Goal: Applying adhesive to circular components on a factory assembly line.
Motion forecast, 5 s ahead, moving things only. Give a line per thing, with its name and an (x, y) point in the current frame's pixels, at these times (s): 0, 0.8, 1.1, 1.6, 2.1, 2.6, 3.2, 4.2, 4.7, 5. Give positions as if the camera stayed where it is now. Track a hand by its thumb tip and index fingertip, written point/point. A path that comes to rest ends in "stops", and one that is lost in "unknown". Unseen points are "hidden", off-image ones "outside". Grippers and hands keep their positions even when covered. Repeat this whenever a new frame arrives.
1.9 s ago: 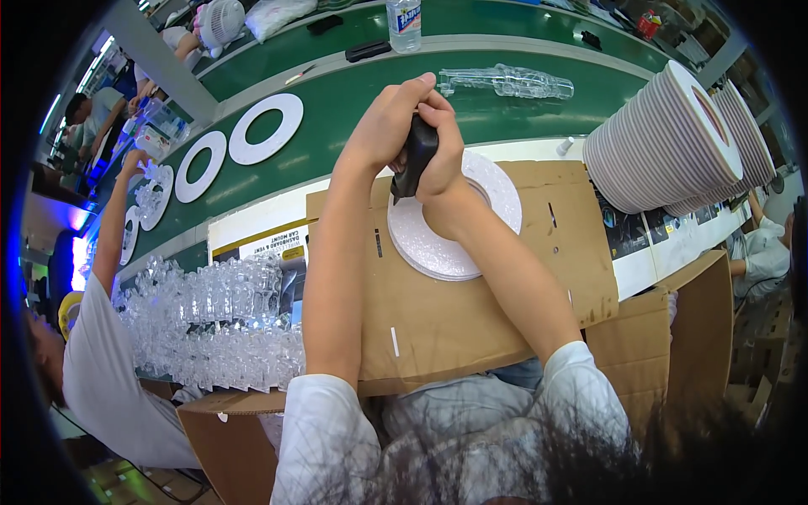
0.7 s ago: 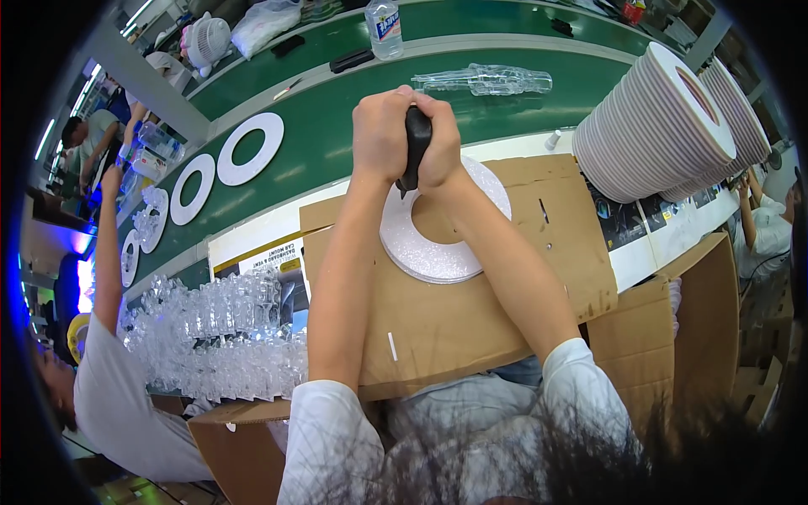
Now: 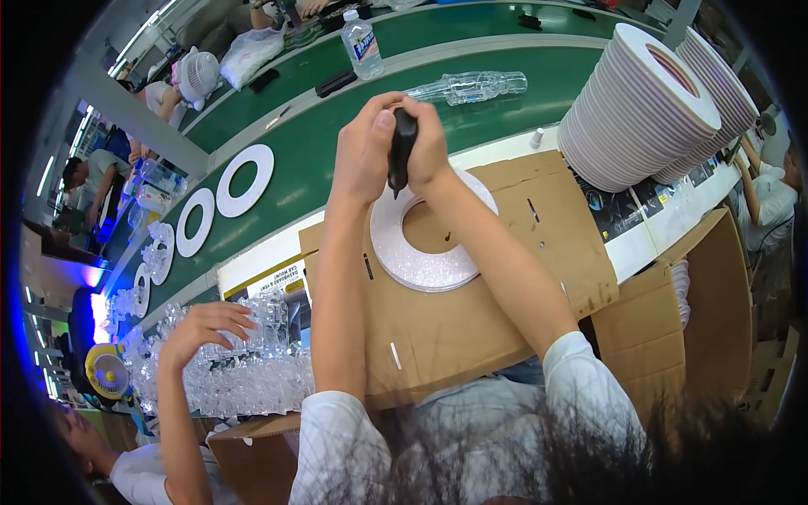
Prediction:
black glue bottle: (401, 144) (414, 138) (430, 128) (429, 133) (408, 117) (420, 123) (407, 131) (420, 113) (421, 127) (428, 129)
left hand: (388, 109)/(404, 102) (402, 111)/(411, 97) (424, 117)/(418, 97) (425, 119)/(421, 99) (393, 107)/(398, 89) (400, 111)/(406, 97) (386, 110)/(402, 103) (429, 126)/(407, 100) (436, 139)/(420, 102) (439, 137)/(427, 103)
right hand: (406, 104)/(389, 127) (419, 101)/(398, 119) (438, 89)/(422, 117) (432, 96)/(413, 120) (420, 77)/(404, 106) (428, 91)/(410, 108) (417, 100)/(395, 106) (419, 83)/(409, 94) (420, 130)/(420, 109) (427, 132)/(427, 113)

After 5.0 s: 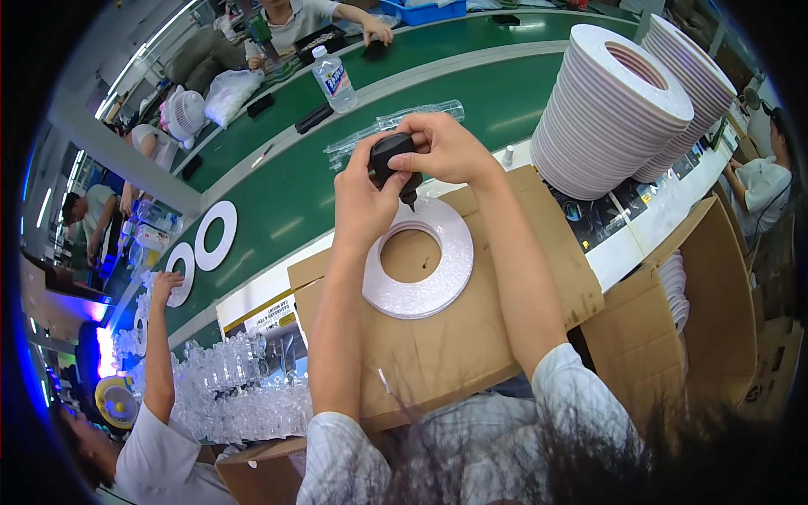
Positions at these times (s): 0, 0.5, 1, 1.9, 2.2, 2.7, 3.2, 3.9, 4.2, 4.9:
black glue bottle: (395, 163) (396, 164) (399, 163) (404, 143) (406, 146) (406, 147) (405, 149) (429, 155) stops
left hand: (406, 170)/(392, 138) (405, 169)/(392, 139) (407, 169)/(395, 139) (415, 151)/(404, 109) (413, 152)/(404, 115) (412, 152)/(404, 115) (411, 153)/(405, 117) (436, 160)/(423, 122) stops
right hand: (395, 166)/(394, 147) (394, 167)/(397, 149) (396, 168)/(401, 150) (400, 144)/(402, 117) (400, 148)/(401, 121) (401, 150)/(404, 125) (398, 154)/(403, 128) (425, 159)/(428, 132) stops

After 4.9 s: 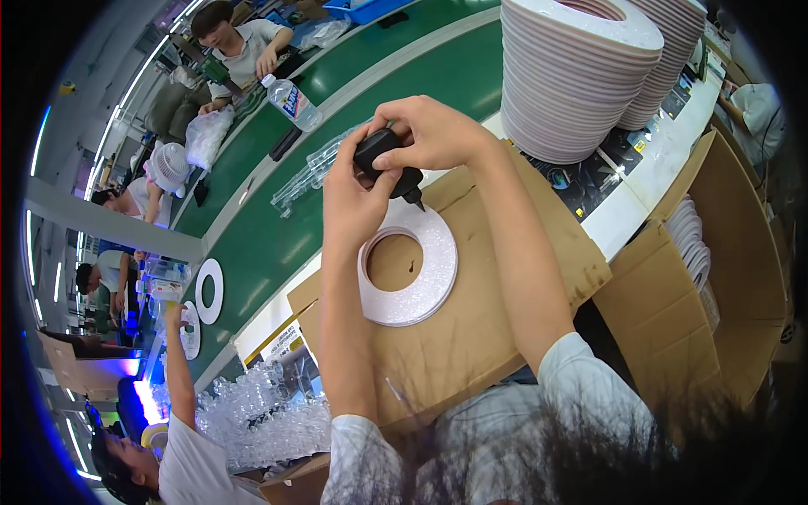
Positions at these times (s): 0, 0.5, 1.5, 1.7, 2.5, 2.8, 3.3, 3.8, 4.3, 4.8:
black glue bottle: (386, 163) (383, 172) (332, 191) (332, 194) (376, 114) (396, 79) (415, 79) (435, 89) (429, 86) (427, 93)
white flat ring: (396, 260) (396, 260) (396, 260) (396, 260) (397, 263) (390, 261) (278, 222) (237, 256) (215, 278) (215, 278)
bunch of clear plastic pieces: (318, 165) (318, 165) (318, 165) (318, 165) (318, 165) (318, 165) (318, 165) (318, 165) (318, 165) (281, 196)
left hand: (397, 168)/(376, 130) (391, 178)/(375, 135) (338, 204)/(333, 182) (338, 205)/(334, 187) (360, 263)/(332, 231) (385, 239)/(383, 194) (259, 217)/(246, 209) (232, 280)/(224, 286) (273, 215)/(272, 189) (278, 231)/(274, 204)
right hand: (382, 165)/(380, 138) (377, 173)/(378, 149) (332, 196)/(332, 167) (332, 197)/(333, 169) (374, 98)/(382, 88) (417, 56)/(413, 58) (437, 58)/(421, 58) (453, 68)/(433, 67) (453, 63)/(437, 63) (437, 66)/(427, 66)

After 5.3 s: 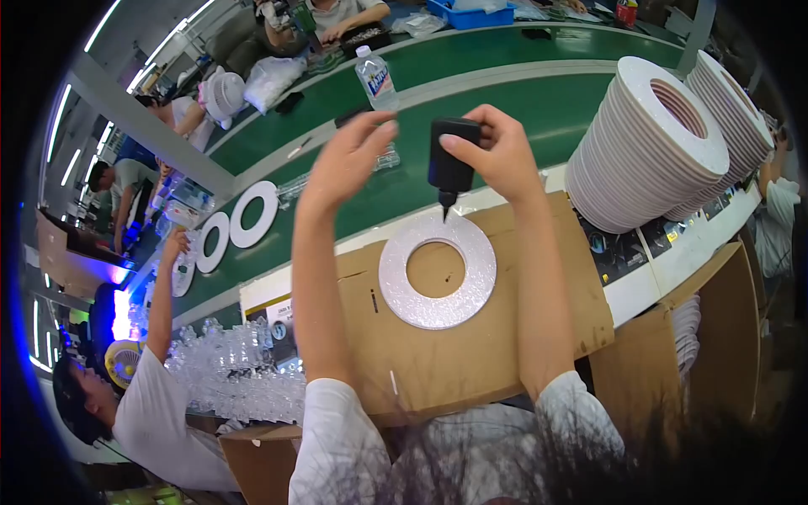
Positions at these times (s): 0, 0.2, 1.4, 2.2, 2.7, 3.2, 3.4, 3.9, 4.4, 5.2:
black glue bottle: (453, 157) (439, 164) (396, 218) (399, 218) (394, 229) (387, 234) (388, 233) (398, 245) (388, 254) (394, 258)
left hand: (378, 130)/(379, 119) (447, 107)/(448, 114) (384, 165)/(390, 195) (386, 172)/(399, 190) (386, 175)/(388, 206) (379, 190)/(379, 209) (380, 191)/(382, 205) (385, 201)/(383, 221) (374, 211)/(372, 236) (379, 219)/(384, 237)
right hand: (443, 139)/(455, 127) (432, 141)/(447, 125) (389, 252)/(403, 245) (390, 250)/(408, 245) (375, 251)/(387, 247) (373, 255)/(380, 254) (373, 255)/(380, 252) (374, 270)/(389, 265) (377, 279)/(390, 276) (385, 283)/(399, 279)

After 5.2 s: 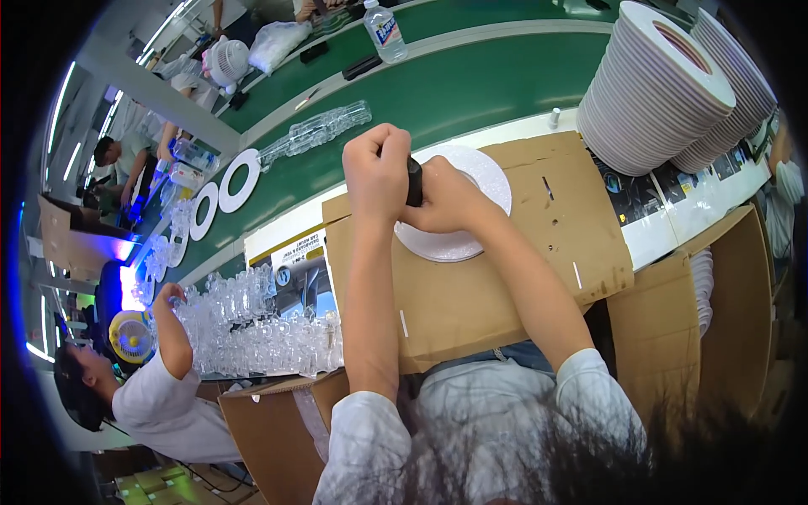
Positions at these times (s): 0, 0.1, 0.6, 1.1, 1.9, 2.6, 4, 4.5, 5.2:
black glue bottle: (412, 181) (419, 182) (419, 183) (420, 179) (446, 161) (473, 171) (481, 172) (480, 172) (468, 179)
left hand: (398, 134)/(402, 156) (403, 137)/(406, 159) (402, 141)/(399, 163) (403, 140)/(400, 161) (464, 148)/(446, 150) (480, 163)/(470, 162) (490, 161)/(478, 161) (491, 161)/(479, 160) (477, 171)/(466, 171)
right hand: (402, 210)/(416, 207) (406, 213)/(421, 207) (412, 212)/(424, 208) (412, 209)/(422, 205) (417, 203)/(423, 188) (438, 209)/(439, 197) (447, 207)/(456, 196) (445, 209)/(455, 196) (430, 223)/(430, 194)

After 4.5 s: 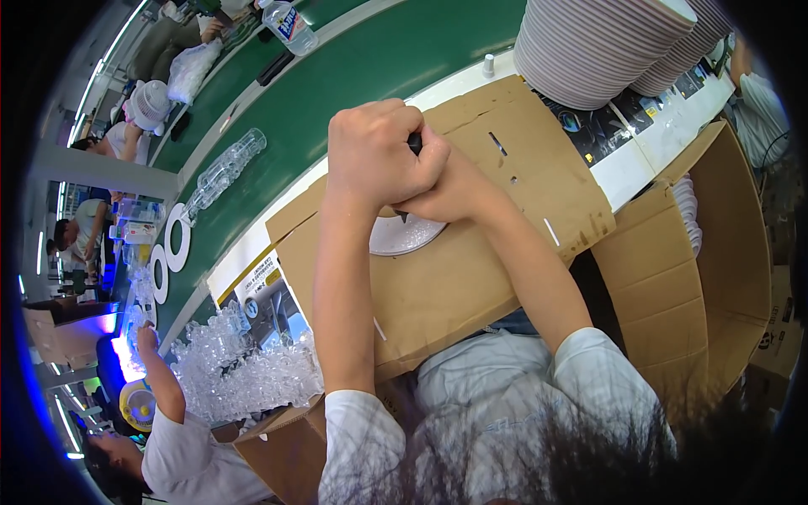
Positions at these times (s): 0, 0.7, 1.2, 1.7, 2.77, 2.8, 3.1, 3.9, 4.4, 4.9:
black glue bottle: (413, 148) (402, 159) (401, 159) (413, 156) (418, 154) (419, 153) (428, 144) (447, 120) (460, 124) (461, 124)
left hand: (420, 134)/(407, 137) (409, 148)/(398, 151) (408, 150)/(397, 151) (421, 146)/(405, 149) (424, 147)/(407, 148) (424, 147)/(408, 148) (437, 131)/(420, 134) (449, 110)/(435, 113) (460, 111)/(444, 116) (459, 113)/(443, 115)
right hand: (386, 198)/(394, 181) (373, 218)/(366, 186) (372, 217)/(367, 186) (381, 217)/(376, 182) (391, 220)/(385, 191) (392, 219)/(385, 190) (398, 201)/(395, 166) (416, 166)/(422, 144) (424, 166)/(429, 143) (425, 173)/(435, 131)

